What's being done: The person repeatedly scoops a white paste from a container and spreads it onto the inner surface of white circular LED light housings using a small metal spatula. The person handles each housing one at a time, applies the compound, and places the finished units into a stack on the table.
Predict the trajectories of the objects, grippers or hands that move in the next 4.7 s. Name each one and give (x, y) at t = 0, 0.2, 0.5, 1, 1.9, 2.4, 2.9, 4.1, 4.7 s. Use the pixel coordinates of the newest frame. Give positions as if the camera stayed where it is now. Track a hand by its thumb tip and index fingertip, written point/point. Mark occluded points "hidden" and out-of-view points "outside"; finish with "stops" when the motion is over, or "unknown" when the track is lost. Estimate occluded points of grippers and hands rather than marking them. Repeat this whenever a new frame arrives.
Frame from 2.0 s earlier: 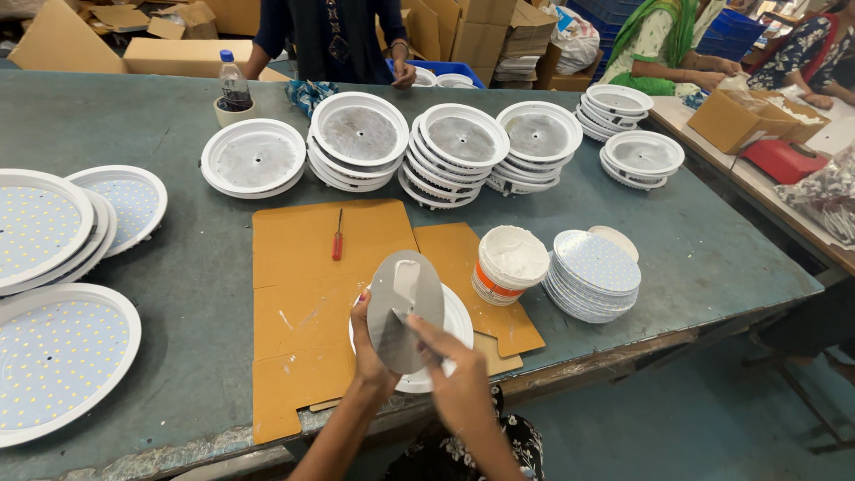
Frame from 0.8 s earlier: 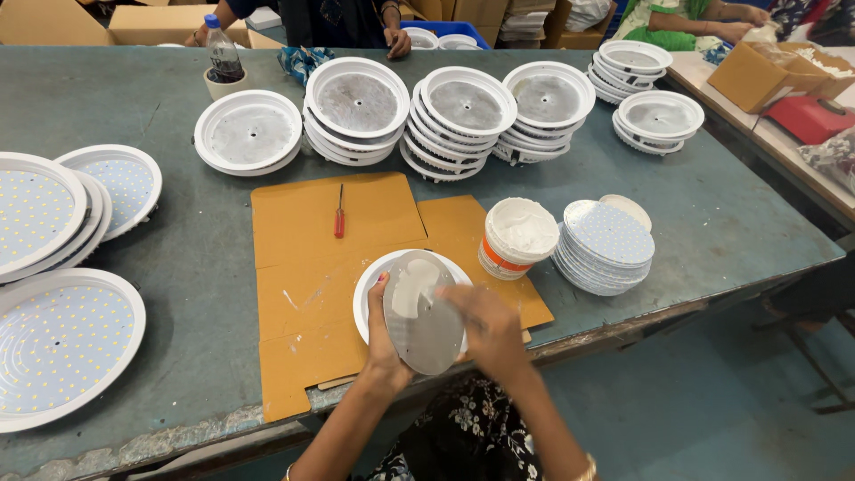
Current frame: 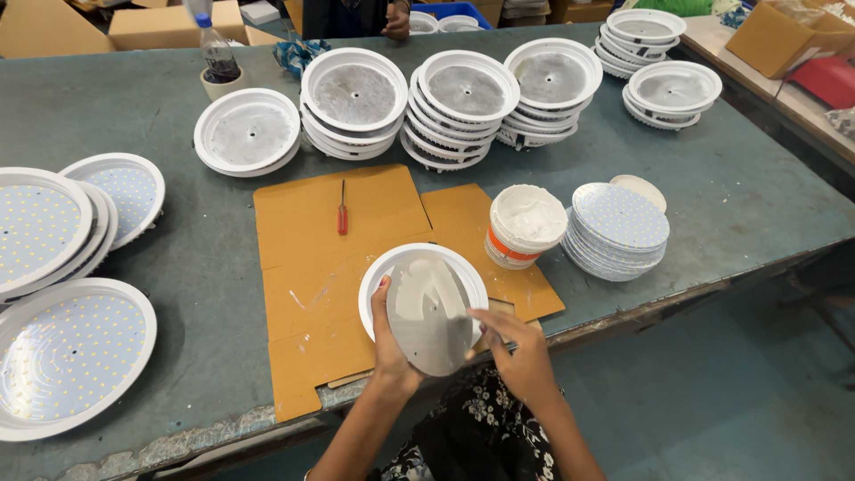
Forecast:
small metal spatula: (489, 329) (481, 321) (482, 339) (490, 321) (473, 284) (468, 349) (460, 350) (470, 341) (419, 322)
round metal-backed LED board: (429, 315) (439, 308) (449, 305) (445, 302) (444, 296) (436, 297) (442, 303) (429, 304) (437, 302)
left hand: (383, 286)/(430, 278) (407, 292)/(448, 283) (435, 300)/(442, 260) (442, 306)/(441, 260) (422, 293)/(440, 269) (392, 276)/(440, 268) (404, 283)/(445, 282) (382, 290)/(426, 273) (393, 296)/(439, 291)
right hand: (486, 333)/(468, 309) (479, 325)/(469, 304) (471, 337)/(470, 327) (480, 319)/(476, 313) (462, 291)/(452, 270) (474, 342)/(446, 319) (462, 345)/(444, 320) (473, 341)/(455, 319) (439, 332)/(424, 297)

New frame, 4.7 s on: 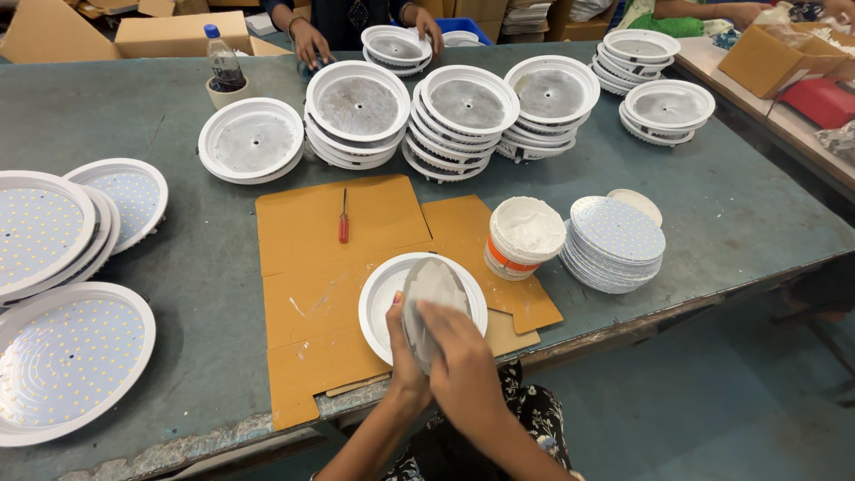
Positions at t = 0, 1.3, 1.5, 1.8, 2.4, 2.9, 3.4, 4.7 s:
small metal spatula: (419, 329) (521, 297) (521, 294) (521, 296) (518, 297) (518, 307) (515, 303) (528, 227)
round metal-backed LED board: (434, 310) (379, 316) (243, 325) (31, 368) (23, 362) (103, 336) stops
white round light housing: (422, 311) (382, 316) (245, 322) (32, 364) (22, 360) (109, 337) stops
white round light housing: (251, 138) (251, 138) (251, 138) (251, 138) (251, 138) (251, 138) (248, 130) (403, 310)
left hand: (392, 303)/(438, 298) (330, 326)/(319, 311) (199, 361)/(177, 354) (8, 411)/outside outside (283, 184)/(229, 169) (267, 148)/(245, 140) (367, 355)/(365, 335)
right hand: (439, 340)/(424, 304) (515, 297)/(520, 286) (516, 298)/(520, 286) (514, 297)/(516, 284) (512, 298)/(514, 285) (513, 307)/(514, 296) (511, 306)/(508, 292) (536, 238)/(524, 221)

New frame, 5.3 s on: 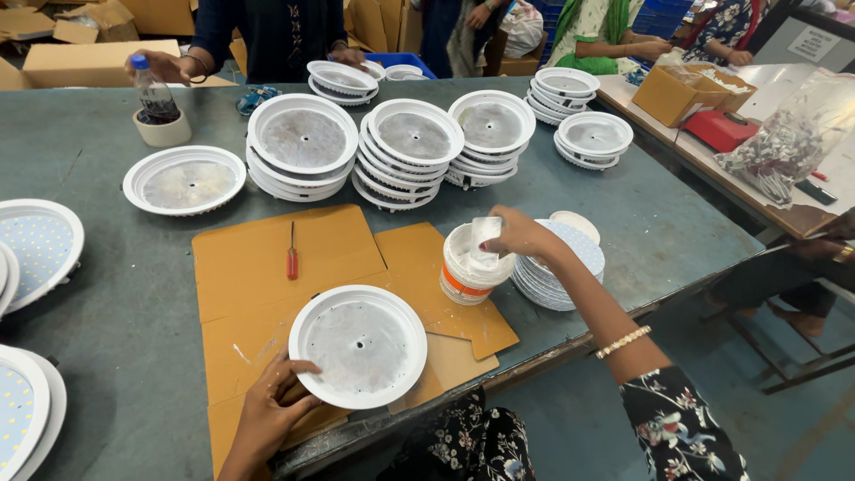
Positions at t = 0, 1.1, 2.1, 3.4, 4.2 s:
small metal spatula: (486, 240) (478, 256) (392, 332) (425, 313) (395, 376)
white round light housing: (358, 346) (357, 346) (359, 339) (393, 356) (378, 361)
left hand: (324, 400)/(319, 370) (326, 396)/(291, 333) (293, 338)/(307, 321) (363, 332)/(360, 300) (360, 315)/(365, 292)
right hand: (484, 249)/(487, 228) (474, 262)/(474, 247) (405, 358)/(390, 337) (418, 313)/(414, 317) (392, 377)/(370, 359)

